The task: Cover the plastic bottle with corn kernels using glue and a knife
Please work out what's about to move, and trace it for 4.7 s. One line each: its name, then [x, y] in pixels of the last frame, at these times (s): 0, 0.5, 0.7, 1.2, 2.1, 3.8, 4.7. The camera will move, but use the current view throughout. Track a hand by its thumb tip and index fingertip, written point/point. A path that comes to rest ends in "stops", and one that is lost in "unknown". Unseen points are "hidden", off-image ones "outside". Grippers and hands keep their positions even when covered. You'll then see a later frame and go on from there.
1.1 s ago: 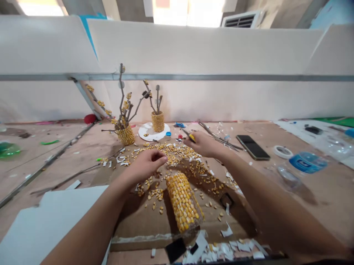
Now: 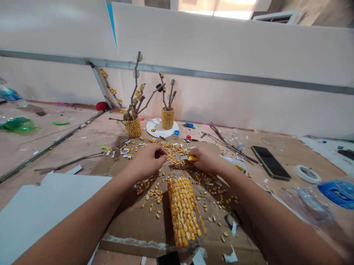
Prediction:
yellow utility knife: [191, 158] [195, 149] [196, 150] [192, 160] [196, 142] [196, 193] [190, 183]
left hand: [167, 157]/[167, 159] [185, 163]/[184, 165] [182, 159]/[182, 160] [179, 157]/[175, 159] [179, 167]/[178, 169] unknown
right hand: [191, 163]/[193, 164] [181, 160]/[183, 160] [179, 158]/[182, 158] [182, 163]/[193, 164] [195, 145]/[198, 155] [195, 206]/[205, 202] [191, 201]/[189, 197]

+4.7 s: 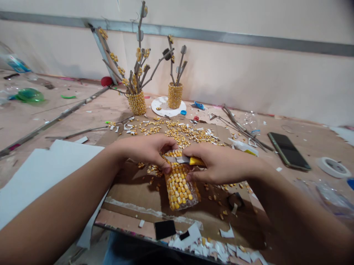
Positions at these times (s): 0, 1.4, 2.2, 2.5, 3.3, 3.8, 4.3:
corn-covered plastic bottle: [180, 183] [176, 177] stops
yellow utility knife: [190, 160] [221, 136] [220, 133] [213, 131] [197, 139] [205, 143] [202, 138]
left hand: [170, 173]/[173, 159] [178, 133]/[174, 140] [178, 133]/[177, 139] [187, 144]/[190, 143] [183, 131]/[179, 141] [183, 133]/[182, 142] [155, 123]/[159, 123]
right hand: [190, 178]/[188, 174] [222, 140]/[220, 143] [217, 139]/[216, 140] [197, 144]/[198, 143] [189, 141]/[195, 147] [188, 140]/[183, 136] [194, 141]/[196, 146]

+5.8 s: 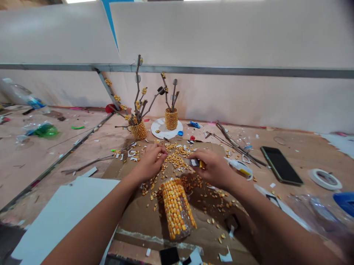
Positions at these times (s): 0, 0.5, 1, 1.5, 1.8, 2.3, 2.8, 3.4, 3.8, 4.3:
yellow utility knife: [198, 163] [188, 187] [185, 191] [189, 178] [188, 176] [187, 179] [187, 179] [200, 161] [206, 185] [191, 177]
left hand: [165, 154]/[167, 157] [179, 167]/[180, 172] [179, 169]/[181, 173] [180, 167]/[177, 170] [184, 171]/[179, 176] [182, 172]/[177, 178] [179, 173]/[177, 178] [182, 185]/[178, 188] [184, 178]/[181, 180] [183, 176]/[179, 177]
right hand: [195, 165]/[188, 162] [186, 174]/[180, 171] [185, 176]/[180, 174] [177, 181]/[189, 178] [178, 182]/[189, 178] [176, 189]/[188, 180] [177, 188]/[189, 181] [193, 168]/[203, 172] [188, 178]/[180, 177] [179, 190]/[192, 181]

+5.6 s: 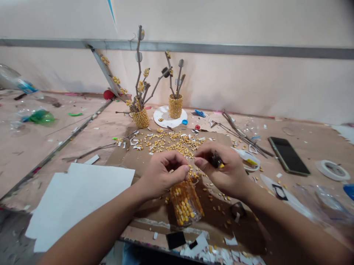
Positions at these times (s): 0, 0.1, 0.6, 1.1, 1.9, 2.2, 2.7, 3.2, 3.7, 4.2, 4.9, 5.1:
yellow utility knife: [217, 160] [216, 165] [211, 184] [200, 198] [219, 139] [210, 143] [201, 145] [201, 143] [210, 165] [197, 170] [226, 152] [223, 180]
left hand: [191, 168]/[187, 171] [190, 166]/[188, 169] [183, 184]/[185, 163] [177, 188]/[182, 170] [178, 171]/[179, 161] [173, 149]/[165, 153] [170, 141]/[162, 152] [177, 151]/[178, 152] [187, 163]/[187, 164] [194, 170]/[189, 167] [198, 182]/[188, 181] [199, 176]/[192, 174]
right hand: [195, 158]/[198, 160] [193, 164]/[192, 165] [199, 189]/[202, 194] [202, 201]/[198, 208] [209, 144]/[211, 147] [209, 147]/[210, 149] [198, 148]/[199, 151] [191, 147]/[191, 151] [186, 163]/[192, 166] [192, 176]/[197, 174] [217, 158]/[218, 167] [201, 172]/[201, 173]

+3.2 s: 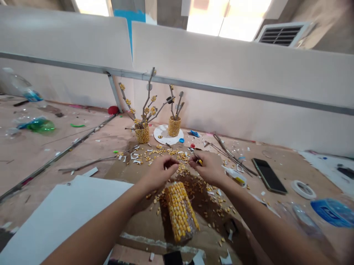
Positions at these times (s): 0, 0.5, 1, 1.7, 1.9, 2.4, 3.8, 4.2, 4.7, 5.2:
corn-covered plastic bottle: [180, 212] [180, 212] [180, 212] [180, 212] [180, 212] [180, 212] [185, 207] [186, 209] [188, 218] [188, 218]
yellow utility knife: [199, 160] [208, 178] [197, 183] [220, 168] [219, 190] [210, 207] [207, 200] [229, 192] [225, 220] [228, 215]
left hand: [179, 165]/[180, 166] [189, 176]/[189, 177] [195, 181]/[190, 179] [199, 191]/[190, 192] [200, 187]/[193, 187] [185, 169]/[181, 172] [177, 200]/[183, 181] [181, 192]/[184, 177] [174, 157]/[170, 164] [181, 164]/[173, 176]
right hand: [190, 163]/[190, 166] [189, 175]/[193, 179] [194, 186]/[196, 187] [214, 171]/[214, 181] [201, 183]/[201, 185] [199, 208]/[205, 220] [192, 214]/[198, 200] [209, 194]/[220, 198] [227, 226]/[216, 219] [215, 214]/[213, 215]

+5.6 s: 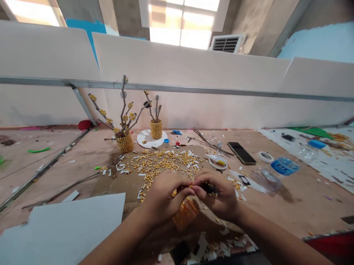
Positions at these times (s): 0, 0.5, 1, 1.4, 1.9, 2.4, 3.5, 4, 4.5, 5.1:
corn-covered plastic bottle: [185, 213] [185, 213] [185, 213] [185, 213] [185, 213] [185, 213] [185, 213] [185, 213] [184, 199] [184, 197]
yellow utility knife: [210, 189] [204, 185] [200, 191] [201, 199] [220, 194] [221, 169] [214, 180] [207, 200] [202, 216] [204, 207]
left hand: [194, 190]/[194, 192] [188, 182]/[188, 184] [192, 188]/[193, 193] [196, 194]/[200, 201] [194, 190]/[197, 197] [192, 183]/[192, 187] [189, 172]/[183, 169] [167, 151]/[162, 162] [181, 194]/[178, 180] [183, 194]/[178, 180]
right hand: [193, 187]/[194, 190] [200, 194]/[198, 187] [201, 204]/[199, 191] [202, 214]/[197, 197] [204, 191]/[202, 187] [205, 169]/[205, 172] [199, 178]/[202, 182] [204, 203]/[199, 205] [204, 210]/[197, 211] [204, 202]/[195, 201]

